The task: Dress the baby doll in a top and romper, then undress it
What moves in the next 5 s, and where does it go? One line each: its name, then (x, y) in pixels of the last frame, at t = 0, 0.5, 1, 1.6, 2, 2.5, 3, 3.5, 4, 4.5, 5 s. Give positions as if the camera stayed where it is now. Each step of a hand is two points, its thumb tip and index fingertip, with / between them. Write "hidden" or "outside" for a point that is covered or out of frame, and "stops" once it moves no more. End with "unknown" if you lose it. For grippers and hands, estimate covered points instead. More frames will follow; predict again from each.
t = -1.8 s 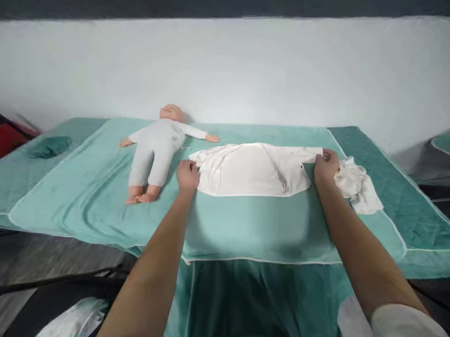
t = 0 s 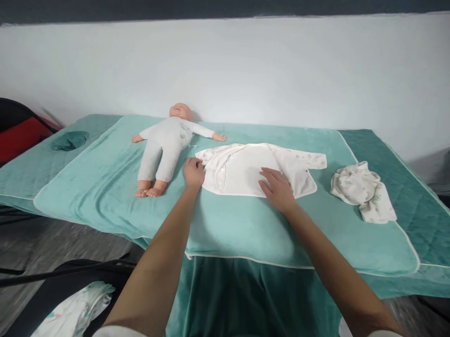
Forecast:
baby doll: (169, 140) (169, 140) (169, 140) (169, 140) (168, 139) (176, 142) (239, 146) (262, 162) (265, 159) (267, 162) (269, 162)
white patterned baby top: (257, 169) (254, 170) (258, 169) (261, 175) (261, 175) (261, 175) (261, 175) (261, 175) (234, 178) stops
left hand: (198, 165)/(202, 164) (198, 165)/(202, 164) (199, 171)/(204, 165) (200, 196)/(201, 181) (154, 157)/(147, 149) (156, 141)/(166, 145) (222, 150)/(226, 150) (243, 161)/(247, 171) (231, 165)/(233, 163) (219, 155)/(220, 157) (208, 153)/(212, 157)
right hand: (261, 181)/(258, 174) (243, 167)/(250, 156) (246, 169)/(252, 159) (239, 186)/(242, 171) (190, 134)/(200, 123) (173, 114)/(184, 113) (236, 111)/(247, 104) (261, 133)/(274, 119) (228, 153)/(227, 143) (226, 152)/(227, 143) (224, 155)/(233, 153)

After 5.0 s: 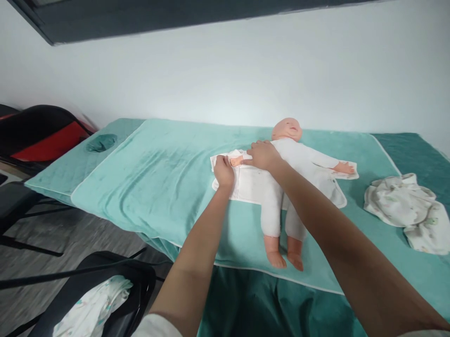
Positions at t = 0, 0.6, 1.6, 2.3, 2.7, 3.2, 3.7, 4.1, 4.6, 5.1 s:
baby doll: (290, 168) (289, 168) (288, 169) (283, 166) (277, 168) (280, 168) (276, 170) stops
white patterned baby top: (251, 183) (250, 183) (253, 184) (249, 178) (249, 170) (261, 152) (261, 167) (260, 168) (259, 170) (263, 168)
left hand: (225, 158)/(228, 162) (229, 157)/(232, 160) (242, 164)/(240, 163) (243, 159)/(243, 160) (259, 145)/(258, 151) (287, 160)/(289, 160) (240, 167)/(245, 150) (219, 164)/(218, 153) (217, 164)/(219, 156) (216, 165)/(220, 157)
right hand: (241, 160)/(250, 158) (244, 156)/(248, 151) (250, 151)/(250, 144) (305, 156)/(308, 149) (297, 160)/(298, 150) (296, 161)/(296, 151) (296, 160)/(295, 151) (306, 153)/(301, 150) (256, 147)/(257, 145) (281, 139)/(278, 137)

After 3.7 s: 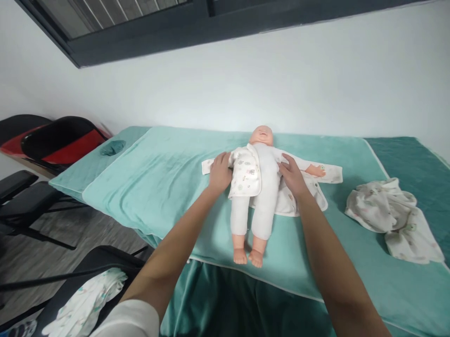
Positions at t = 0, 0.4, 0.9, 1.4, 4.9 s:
white patterned baby top: (247, 170) (249, 171) (247, 173) (250, 171) (276, 172)
left hand: (225, 170)/(232, 154) (209, 167)/(210, 157) (208, 168)/(211, 160) (207, 168)/(211, 160) (273, 144)/(278, 146)
right hand: (278, 164)/(280, 155) (284, 157)/(281, 154) (242, 152)/(244, 150) (265, 143)/(263, 142) (286, 169)/(279, 156)

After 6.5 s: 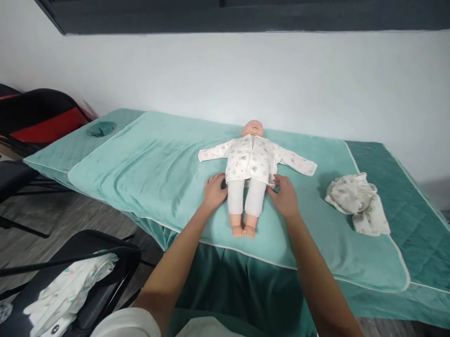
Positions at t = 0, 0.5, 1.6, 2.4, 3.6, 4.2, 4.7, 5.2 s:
left hand: (228, 185)/(230, 179) (228, 183)/(234, 180) (220, 186)/(224, 178) (211, 175)/(212, 165) (206, 168)/(204, 160) (206, 168)/(206, 162) (206, 167)/(204, 161) (206, 168)/(205, 158)
right hand: (269, 187)/(271, 178) (273, 185)/(274, 183) (276, 187)/(276, 184) (308, 177)/(313, 175) (271, 175)/(274, 186) (264, 180)/(263, 172) (248, 176)/(239, 170) (254, 162)/(248, 160)

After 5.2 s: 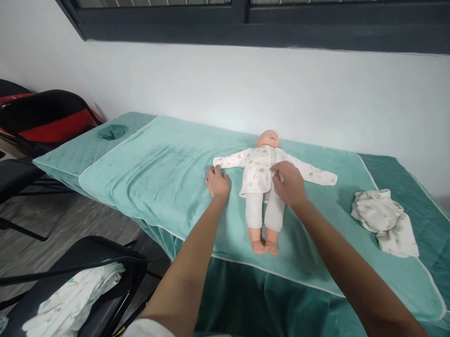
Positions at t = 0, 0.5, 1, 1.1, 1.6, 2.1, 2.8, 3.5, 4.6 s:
left hand: (222, 176)/(220, 166) (222, 175)/(219, 167) (222, 175)/(219, 166) (222, 175)/(220, 166) (222, 175)/(220, 166) (223, 175)/(220, 166) (223, 176)/(221, 167) (242, 193)/(243, 192) (237, 181)/(240, 179)
right hand: (276, 174)/(269, 171) (262, 148)/(264, 145) (275, 148)/(270, 143) (274, 149)/(270, 143) (279, 161)/(274, 156) (288, 205)/(290, 192) (292, 203)/(295, 194) (298, 206)/(295, 195) (293, 199)/(291, 197)

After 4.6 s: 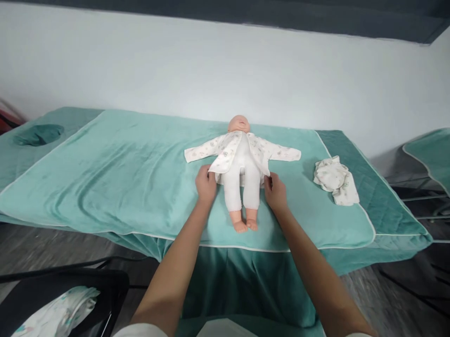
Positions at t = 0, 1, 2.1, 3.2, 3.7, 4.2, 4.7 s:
white patterned baby top: (241, 152) (243, 153) (238, 170) stops
white patterned footed romper pants: (336, 179) (334, 180) (218, 229) (260, 245) (240, 244) (242, 244) (253, 236)
left hand: (212, 171)/(215, 168) (214, 188)/(217, 178) (216, 152)/(216, 156) (264, 220)/(260, 202) (264, 223)/(261, 196) (261, 218)/(264, 194) (269, 200)/(266, 177)
right hand: (266, 178)/(265, 177) (326, 183)/(328, 183) (280, 223)/(268, 198) (277, 186)/(293, 184) (272, 182)/(255, 180) (264, 194)/(245, 193) (259, 214)/(247, 197)

